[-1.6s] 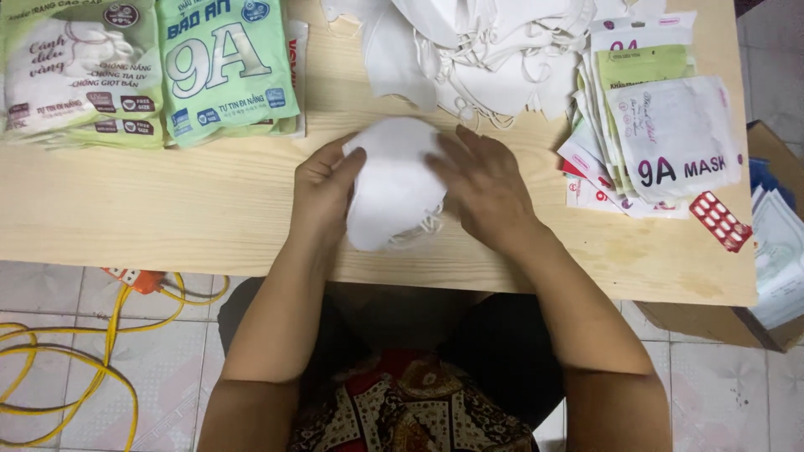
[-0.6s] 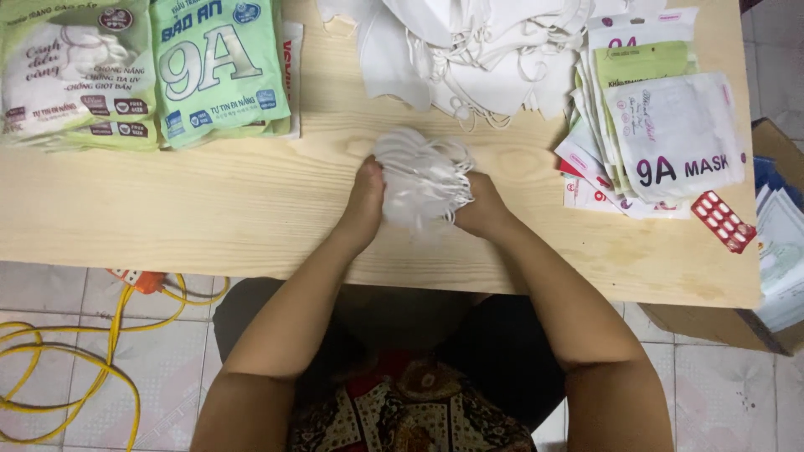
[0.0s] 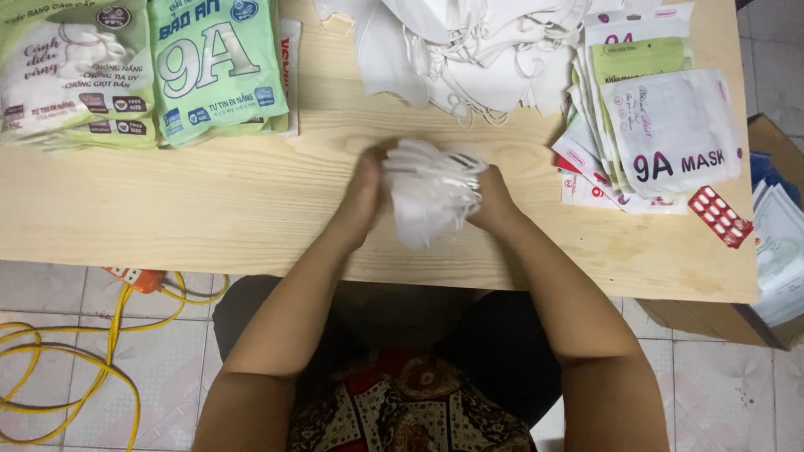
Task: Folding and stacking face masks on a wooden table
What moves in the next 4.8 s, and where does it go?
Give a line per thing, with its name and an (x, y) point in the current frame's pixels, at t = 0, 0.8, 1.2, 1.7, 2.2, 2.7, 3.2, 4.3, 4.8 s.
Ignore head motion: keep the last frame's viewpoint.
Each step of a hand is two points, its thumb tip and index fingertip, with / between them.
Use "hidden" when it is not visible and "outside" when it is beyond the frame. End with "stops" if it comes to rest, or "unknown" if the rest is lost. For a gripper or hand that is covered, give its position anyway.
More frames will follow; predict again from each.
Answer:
stack of folded white masks: (431, 192) (426, 217) (411, 170) (388, 203) (394, 207) (396, 207) stops
left hand: (370, 148)/(397, 137) (424, 209)/(435, 179) (369, 135)/(356, 121) (365, 136)/(405, 166) (364, 143)/(412, 171) (374, 144)/(414, 174) (372, 145)/(410, 167) (374, 142)/(408, 154) (372, 145)/(403, 156)
right hand: (435, 178)/(435, 164) (438, 219)/(430, 178) (432, 184)/(448, 160) (404, 224)/(401, 190) (420, 198)/(413, 155) (412, 218)/(404, 189) (408, 224)/(409, 188) (425, 206)/(412, 184) (430, 202)/(418, 169)

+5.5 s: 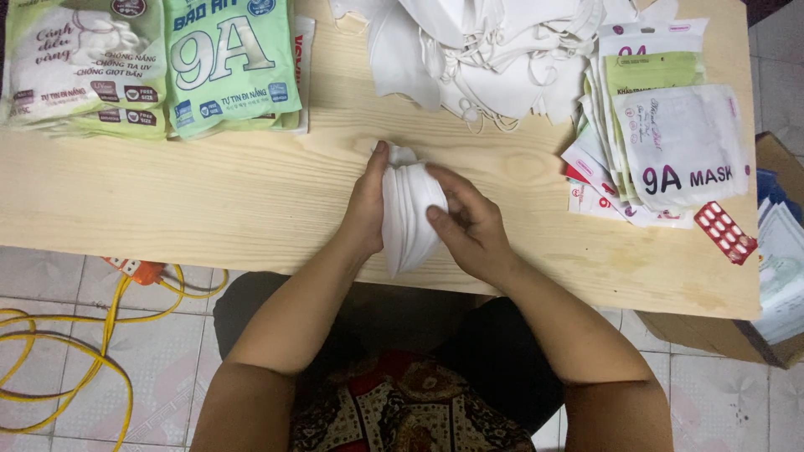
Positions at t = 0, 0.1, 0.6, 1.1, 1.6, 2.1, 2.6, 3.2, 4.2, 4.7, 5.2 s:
stack of folded white masks: (411, 212) (411, 212) (412, 212) (413, 211) (413, 209) (409, 204) (450, 153) (450, 180) (248, 94) (380, 120) (542, 198)
white 9A MASK bag: (680, 147) (680, 147) (680, 147) (680, 147) (680, 147) (680, 147) (680, 147) (680, 147) (565, 156) (429, 214) (430, 190)
left hand: (389, 144)/(417, 159) (388, 139)/(418, 156) (388, 143)/(414, 156) (389, 143)/(414, 157) (388, 141)/(414, 157) (391, 141)/(397, 150) (420, 170)/(411, 167) (435, 197)/(434, 170) (321, 156)/(327, 139) (381, 170)/(377, 171) (456, 215)/(454, 201)
right hand: (434, 211)/(427, 174) (441, 204)/(429, 175) (435, 205)/(425, 176) (423, 210)/(421, 182) (413, 224)/(420, 184) (422, 221)/(446, 150) (477, 174)/(496, 136) (457, 178)/(465, 157) (520, 186)/(517, 188) (456, 179)/(442, 159) (544, 209)/(555, 189)

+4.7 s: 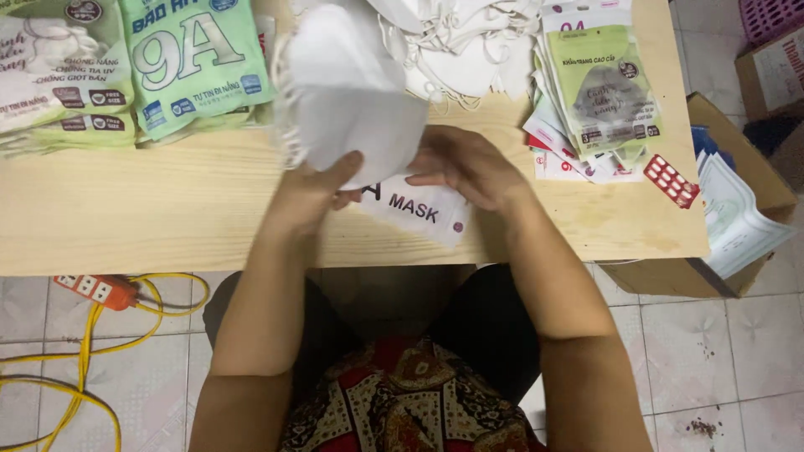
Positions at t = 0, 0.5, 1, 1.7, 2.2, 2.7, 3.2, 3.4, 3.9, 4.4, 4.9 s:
stack of folded white masks: (352, 100) (509, 168) (534, 175) (527, 195) (462, 212) (456, 207) (465, 200) (469, 205) (458, 193) (436, 190) (430, 183)
white 9A MASK bag: (408, 188) (405, 171) (406, 163) (385, 155) (407, 165) (401, 161) (408, 156) (392, 155) (405, 156) (399, 160) (416, 179)
left hand: (359, 148)/(353, 152) (432, 192)/(429, 179) (467, 196)/(450, 169) (433, 190)/(431, 169) (451, 194)/(448, 178) (416, 200)/(422, 174) (428, 195)/(428, 165) (425, 194)/(425, 163) (425, 194)/(429, 159) (429, 193)/(435, 156) (490, 228)/(488, 191)
right hand: (430, 151)/(414, 135) (512, 177)/(519, 158) (550, 198)/(558, 184) (536, 211)/(543, 190) (480, 208)/(472, 194) (470, 206)/(455, 182) (498, 216)/(482, 173) (487, 213)/(480, 188) (475, 196)/(472, 168) (445, 217)/(438, 193) (432, 210)/(428, 190)

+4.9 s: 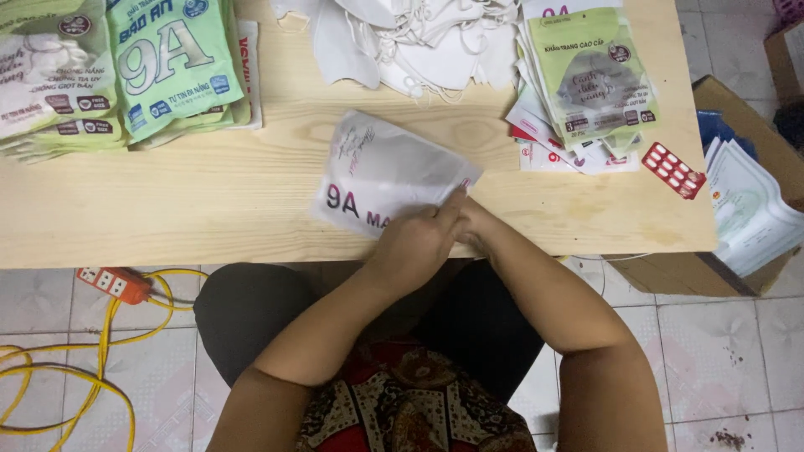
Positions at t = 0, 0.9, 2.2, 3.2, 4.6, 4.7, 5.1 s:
white 9A MASK bag: (392, 178) (341, 197) outside outside outside stops
stack of olive-green mask packets: (58, 73) (58, 73) (58, 73) (13, 52) outside stops
stack of mint-green Bao An 9A packets: (176, 63) (176, 63) hidden (103, 62) (134, 1) stops
white folded face mask: (343, 50) (343, 50) (343, 50) (343, 50) (327, 20) (330, 34) (331, 66)
left hand: (464, 225)/(461, 188) (339, 167)/(342, 163) (242, 187)/(217, 168) outside (303, 99)/(299, 92) (305, 101)/(298, 95) (315, 109)/(307, 103)
right hand: (415, 209)/(412, 190) (425, 166)/(430, 147) (182, 20)/outside (228, 66)/(247, 91) (365, 60)/(373, 63) (364, 75)/(369, 76) (375, 86)/(383, 86)

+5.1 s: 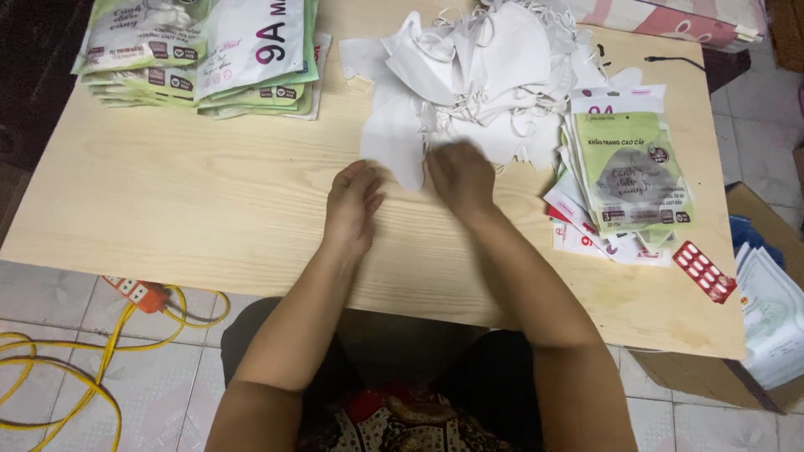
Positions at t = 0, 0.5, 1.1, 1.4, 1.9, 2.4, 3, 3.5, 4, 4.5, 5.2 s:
white folded face mask: hidden hidden (474, 234) (475, 232) (420, 149) (386, 142) stops
white folded face mask: hidden hidden (437, 190) (437, 190) (437, 190) (439, 206) (415, 199) (407, 203) (407, 206) (412, 209) (384, 188)
white folded face mask: hidden hidden hidden hidden hidden (448, 176) (448, 176) (453, 188) (434, 210) (429, 210) (377, 181)
left hand: (372, 171)/(363, 161) (374, 174)/(369, 159) (399, 192)/(392, 179) (393, 188)/(392, 180) (343, 171)/(341, 153) (388, 187)/(392, 180) (389, 193)/(398, 192) (393, 191)/(401, 187) (404, 196)/(415, 194) (410, 202)/(420, 198) (389, 189)/(395, 184)
right hand: (429, 156)/(435, 157) (455, 80)/(463, 56) (489, 179)/(485, 169) (484, 250)/(499, 213) (442, 145)/(448, 136) (447, 214)/(461, 197) (470, 184)/(476, 181) (471, 180)/(479, 168) (440, 213)/(439, 209) (436, 213)/(434, 212) (518, 73)/(571, 25)

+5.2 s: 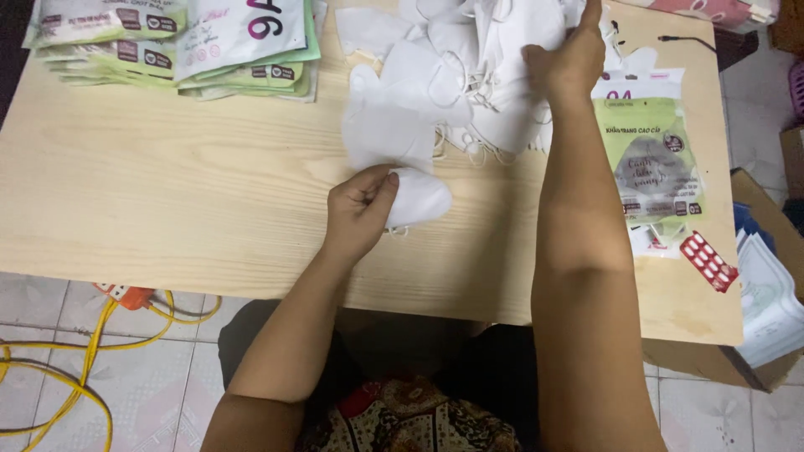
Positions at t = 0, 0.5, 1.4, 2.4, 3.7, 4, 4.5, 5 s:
white folded face mask: (412, 197) (409, 196) (408, 191) (443, 220) (424, 200) (425, 198) (445, 222) (442, 231)
white folded face mask: (416, 198) (413, 201) (415, 195) (464, 226) (435, 203) (437, 202) (467, 229) (464, 238)
small bunch of white folded masks: (534, 38) (560, 104) (448, 208) (472, 237) (472, 233) (471, 233) (453, 238) (446, 231)
left hand: (393, 179)/(399, 174) (387, 173)/(392, 165) (362, 162)/(370, 152) (417, 195)/(425, 192) (377, 174)/(383, 163) (380, 176)/(386, 165) (422, 201)/(432, 197) (421, 199)/(432, 196)
right hand: (528, 48)/outside (579, 120)/(589, 84) (441, 212)/(431, 181) (467, 219)/(469, 200) (464, 211)/(466, 192) (463, 211)/(469, 201) (454, 226)/(458, 204) (452, 212)/(460, 195)

